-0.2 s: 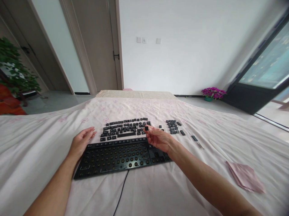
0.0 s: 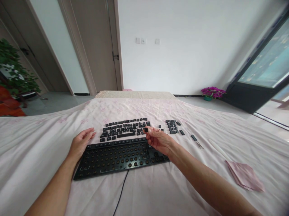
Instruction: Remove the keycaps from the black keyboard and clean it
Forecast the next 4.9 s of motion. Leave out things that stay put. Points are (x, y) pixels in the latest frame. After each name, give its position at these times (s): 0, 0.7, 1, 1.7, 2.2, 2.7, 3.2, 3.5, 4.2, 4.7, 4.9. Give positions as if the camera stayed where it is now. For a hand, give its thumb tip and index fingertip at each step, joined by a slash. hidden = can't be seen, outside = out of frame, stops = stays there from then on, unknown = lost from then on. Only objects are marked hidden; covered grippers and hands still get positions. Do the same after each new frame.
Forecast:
black keycap: (146, 130) (158, 149) (157, 152) (155, 154) stops
right hand: (147, 130)/(147, 128) (160, 150)/(158, 150) (159, 153)/(155, 154) (158, 157)/(153, 158) (158, 157)/(154, 157) (157, 157)/(154, 158) (159, 156)/(155, 157) (158, 157)/(154, 157) (162, 159)/(152, 159) (169, 131)/(165, 129) (167, 127)/(164, 126)

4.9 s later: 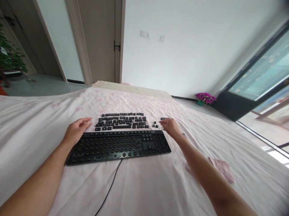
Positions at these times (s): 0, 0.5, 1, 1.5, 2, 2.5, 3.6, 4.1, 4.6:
black keycap: (154, 125) (154, 125) (153, 125) (150, 121) (150, 125) (148, 131) (147, 151) stops
right hand: (162, 123)/(159, 123) (156, 124)/(154, 124) (154, 126)/(152, 126) (151, 122)/(150, 120) (150, 128)/(148, 126) (148, 133)/(147, 131) (148, 151)/(145, 150) (147, 150)/(146, 156) (148, 151)/(147, 157)

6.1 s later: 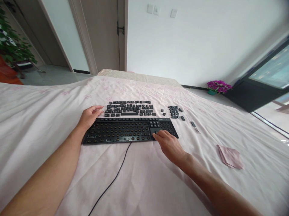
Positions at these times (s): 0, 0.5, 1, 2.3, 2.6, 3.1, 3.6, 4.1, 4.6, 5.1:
black keycap: (164, 114) (164, 114) (164, 114) (165, 114) (159, 110) (158, 118) (163, 136) (161, 137) stops
left hand: (103, 110)/(103, 107) (103, 110)/(103, 108) (95, 106)/(94, 100) (98, 109)/(98, 105) (98, 109)/(99, 106) stops
right hand: (160, 139)/(153, 136) (163, 145)/(153, 137) (174, 130)/(172, 120) (165, 114)/(164, 113) (160, 112)/(158, 111) (160, 120)/(158, 119) (165, 138)/(162, 135) (163, 138)/(160, 136) (161, 138)/(161, 138) (162, 139)/(161, 138)

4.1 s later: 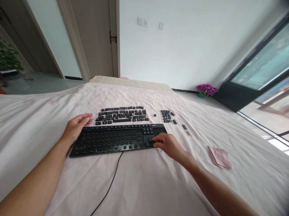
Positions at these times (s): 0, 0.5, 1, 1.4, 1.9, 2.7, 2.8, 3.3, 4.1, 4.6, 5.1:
right hand: (155, 143)/(152, 141) (154, 144)/(153, 143) (154, 144)/(153, 143) (158, 144)/(155, 146) (159, 144)/(156, 146) (156, 144)/(155, 144) (156, 145)/(155, 144) (154, 145)/(153, 145) (157, 151)/(150, 145) (165, 122)/(161, 120) (157, 115)/(154, 115)

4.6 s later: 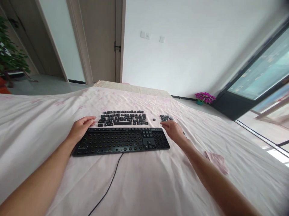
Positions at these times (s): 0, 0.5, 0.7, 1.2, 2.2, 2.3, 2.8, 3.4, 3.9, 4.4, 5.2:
black keycap: (154, 119) (154, 118) (154, 119) (150, 117) (153, 135) (154, 139) (155, 143) (154, 146) stops
right hand: (164, 126)/(160, 124) (156, 120)/(153, 119) (156, 119)/(153, 119) (150, 118)/(150, 116) (154, 137)/(153, 134) (155, 141)/(155, 138) (157, 144)/(156, 142) (156, 147)/(154, 144) (155, 146)/(153, 148) stops

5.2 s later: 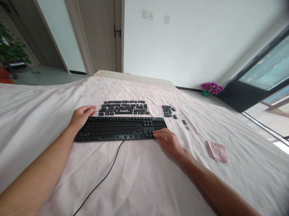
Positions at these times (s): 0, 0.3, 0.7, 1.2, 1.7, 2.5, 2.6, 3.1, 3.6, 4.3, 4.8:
black keycap: (163, 106) (163, 106) (163, 106) (163, 106) (163, 106) (164, 106) (164, 106) (163, 105) (158, 103) (156, 106) (155, 109)
right hand: (157, 136)/(152, 136) (160, 138)/(151, 136) (163, 139)/(152, 138) (170, 129)/(164, 121) (171, 118)/(168, 115) (166, 105)/(164, 105) (166, 105)/(164, 105) (164, 106)/(164, 105) (160, 104)/(159, 102) (158, 107)/(158, 106) (157, 111)/(155, 106)

